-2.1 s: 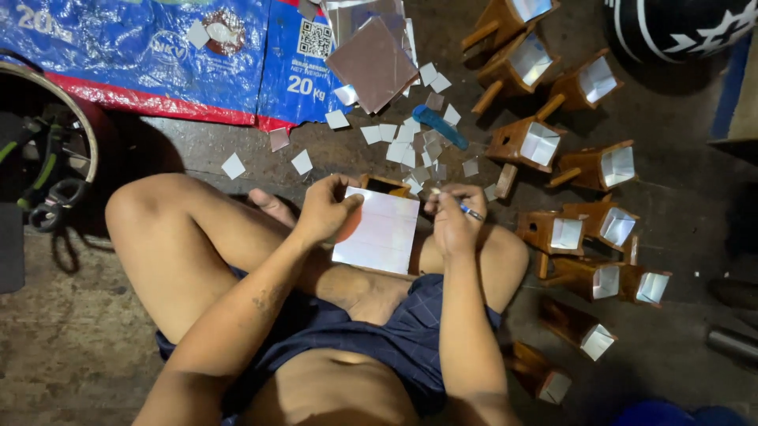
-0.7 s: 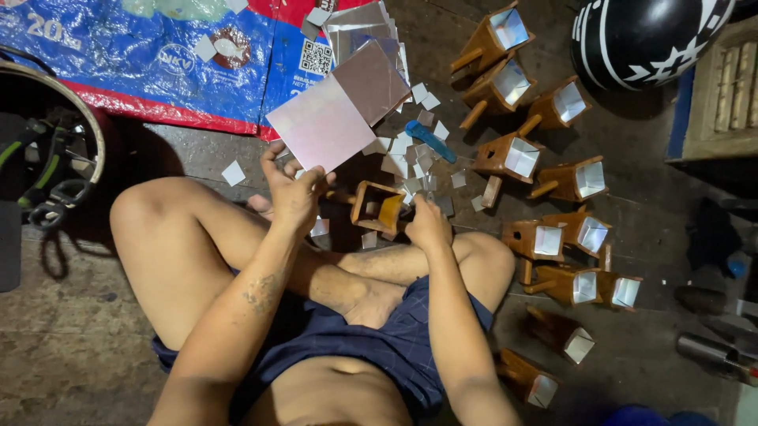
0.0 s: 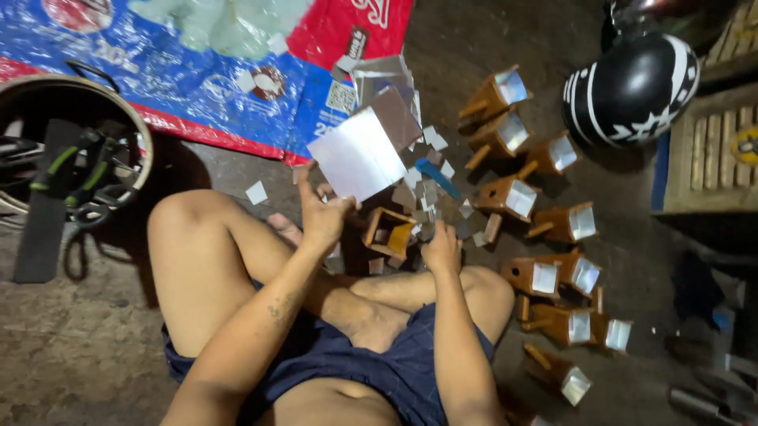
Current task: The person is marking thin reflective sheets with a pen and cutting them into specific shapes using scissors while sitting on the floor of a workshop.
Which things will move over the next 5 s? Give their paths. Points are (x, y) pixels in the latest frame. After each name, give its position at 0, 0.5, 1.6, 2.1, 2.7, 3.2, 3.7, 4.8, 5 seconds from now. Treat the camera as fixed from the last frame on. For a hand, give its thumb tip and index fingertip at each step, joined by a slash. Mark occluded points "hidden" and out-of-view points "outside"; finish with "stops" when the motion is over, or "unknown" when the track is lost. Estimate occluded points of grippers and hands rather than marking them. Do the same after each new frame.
thin reflective metal sheet: (356, 156) (364, 160) (415, 210) (443, 225) (454, 225) (448, 225) (444, 223) (451, 219) (452, 220)
dark-handled scissors: (435, 221) (433, 225) (416, 310) (425, 315) (435, 313) (434, 309) stops
left hand: (350, 200)/(312, 164) (355, 202)/(322, 164) (389, 259)/(371, 198) (412, 280)/(401, 211) (417, 287)/(407, 216) (416, 282)/(403, 214) (412, 281)/(402, 214) (418, 282)/(404, 214) (421, 280)/(402, 212)
right hand: (428, 245)/(436, 228) (432, 246)/(433, 229) (416, 328)/(402, 275) (419, 360)/(401, 303) (425, 356)/(418, 285) (427, 348)/(416, 285) (418, 341)/(420, 302) (400, 328)/(424, 305) (402, 324)/(423, 305)

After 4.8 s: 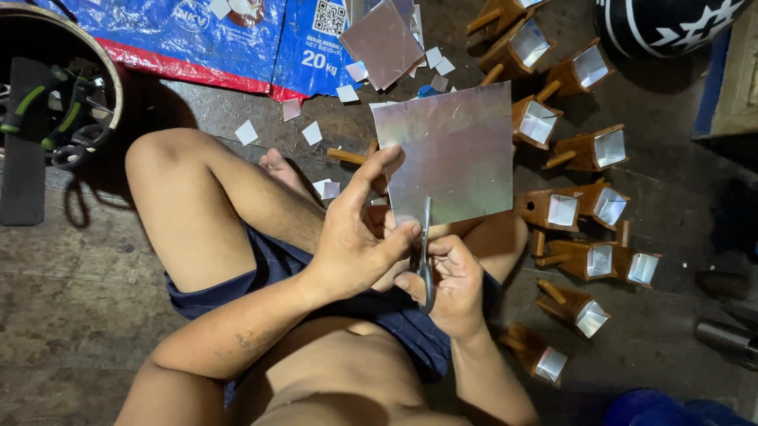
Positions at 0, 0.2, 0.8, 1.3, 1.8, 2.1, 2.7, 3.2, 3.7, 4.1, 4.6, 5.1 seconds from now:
thin reflective metal sheet: (445, 156) (447, 157) (436, 163) (406, 127) (425, 134) (436, 141) (442, 143) (439, 145) (442, 142) (446, 141) (449, 140) (450, 155)
dark-handled scissors: (425, 254) (427, 255) (414, 255) (459, 262) (426, 269) (430, 265) (440, 261) (439, 261) (438, 258) (440, 251) (442, 250) (435, 249)
left hand: (408, 229)/(390, 151) (412, 228)/(389, 149) (400, 201)/(394, 154) (405, 189)/(398, 159) (408, 195)/(415, 161) (420, 208)/(410, 158) (430, 214)/(404, 154) (426, 221)/(404, 163) (427, 215)/(402, 156) stops
right hand: (391, 280)/(419, 255) (393, 275)/(417, 255) (388, 288)/(408, 247) (455, 302)/(448, 248) (417, 306)/(393, 237) (414, 296)/(391, 236) (426, 291)/(419, 256) (430, 288)/(400, 224) (426, 291)/(408, 243) (405, 297)/(412, 271) (403, 292)/(407, 259) (384, 249)/(413, 234)

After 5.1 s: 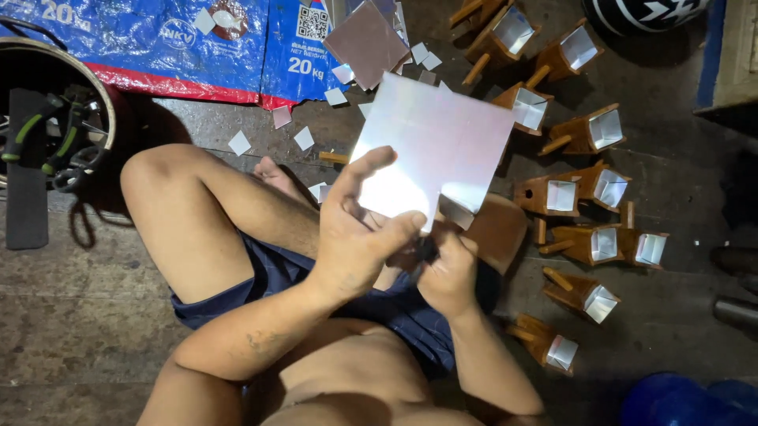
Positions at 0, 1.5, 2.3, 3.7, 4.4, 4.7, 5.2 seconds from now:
thin reflective metal sheet: (432, 151) (415, 150) (425, 145) (427, 147) (429, 148) (429, 148) (431, 140)
dark-handled scissors: (428, 246) (473, 233) (415, 260) (415, 252) (416, 254) (420, 252) (424, 246)
left hand: (415, 218)/(384, 156) (366, 175)/(366, 151) (395, 201)/(362, 141) (397, 217)/(371, 137) stops
right hand: (377, 249)/(405, 233) (439, 213)/(482, 207) (390, 279)/(380, 244) (398, 278)/(378, 219) (384, 281)/(382, 256) (394, 288)/(397, 263) (389, 280)/(397, 245)

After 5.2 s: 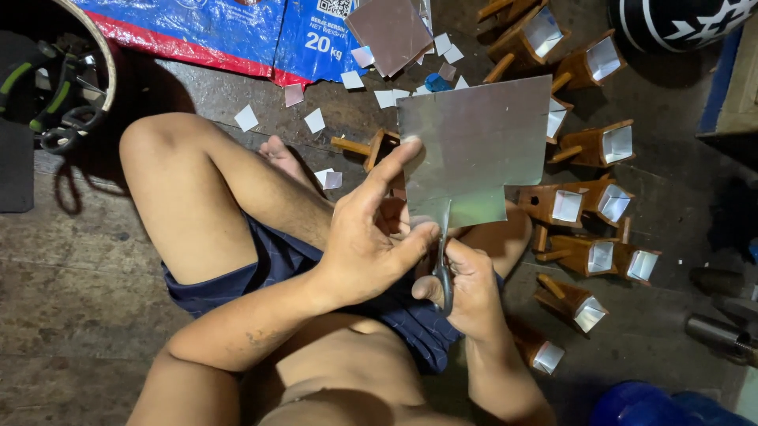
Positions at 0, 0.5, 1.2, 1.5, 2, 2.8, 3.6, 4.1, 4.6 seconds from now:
thin reflective metal sheet: (473, 151) (475, 153) (437, 141) (437, 142) (438, 142) (443, 139) (453, 141) (458, 142) (454, 151)
dark-handled scissors: (443, 256) (443, 253) (437, 255) (443, 257) (448, 261) (451, 266) (449, 256) (452, 253) (470, 266)
left hand: (427, 229)/(411, 146) (431, 233)/(417, 149) (432, 206)/(426, 175) (438, 211)/(431, 167) (441, 215)/(424, 165) (444, 219)/(426, 167) (446, 222)/(433, 171) (453, 223)/(439, 169) (442, 224)/(401, 142)
right hand: (406, 289)/(413, 251) (406, 283)/(411, 250) (400, 281)/(405, 259) (415, 279)/(409, 257) (418, 281)/(410, 254) (416, 278)/(411, 257) (416, 289)/(417, 253) (408, 284)/(415, 258) (422, 285)/(449, 239)

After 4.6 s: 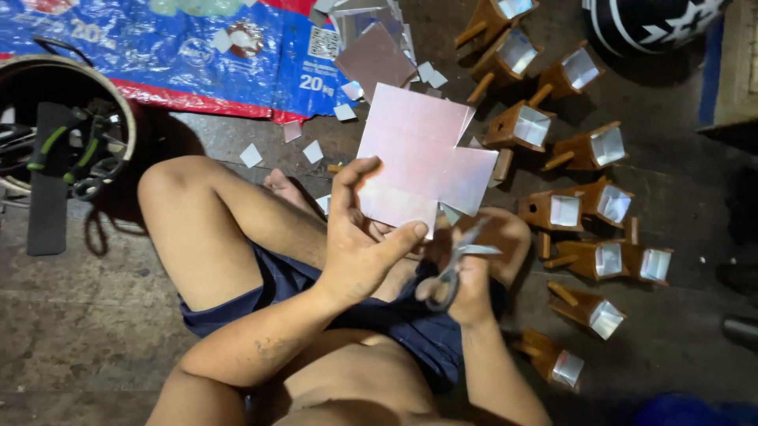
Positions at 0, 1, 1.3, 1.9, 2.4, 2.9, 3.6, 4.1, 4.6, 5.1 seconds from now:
thin reflective metal sheet: (422, 161) (443, 179) (426, 158) (432, 160) (430, 159) (431, 159) (431, 157) (432, 155) (421, 149) (415, 152)
dark-handled scissors: (456, 265) (526, 223) (430, 263) (425, 256) (426, 258) (426, 259) (422, 256) (421, 250) stops
left hand: (419, 226)/(376, 159) (397, 218)/(383, 169) (394, 210)/(376, 158) (411, 224)/(395, 166) (413, 225)/(397, 165) (408, 225)/(395, 168) (406, 225)/(394, 167) (411, 223)/(397, 161) (407, 226)/(387, 164) (403, 219)/(391, 170)
right hand: (412, 287)/(435, 243) (482, 208)/(512, 198) (413, 279)/(417, 243) (398, 282)/(389, 244) (404, 283)/(390, 240) (399, 280)/(390, 243) (389, 286)/(394, 263) (382, 281)/(395, 264) (374, 275)/(391, 260) (379, 272)/(394, 259)

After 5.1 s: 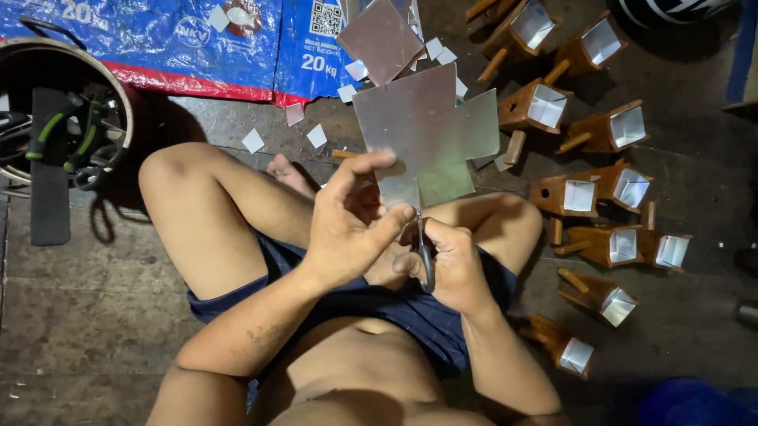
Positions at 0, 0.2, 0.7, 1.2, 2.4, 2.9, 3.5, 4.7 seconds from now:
thin reflective metal sheet: (420, 137) (414, 146) (408, 140) (406, 139) (410, 145) (411, 142) (413, 140) (441, 170)
dark-handled scissors: (423, 240) (415, 241) (418, 244) (418, 240) (428, 246) (427, 243) (427, 241) (498, 244)
left hand: (408, 208)/(395, 156) (387, 186)/(394, 150) (408, 197)/(396, 155) (406, 201)/(393, 173) (417, 215)/(406, 173) (418, 210)/(406, 168) (419, 210)/(406, 167) (416, 212)/(399, 161)
right hand: (384, 262)/(399, 248) (380, 277)/(392, 254) (389, 266)/(393, 243) (387, 258)/(391, 234) (392, 277)/(398, 254) (387, 276)/(398, 254) (379, 273)/(393, 253) (442, 211)/(501, 215)

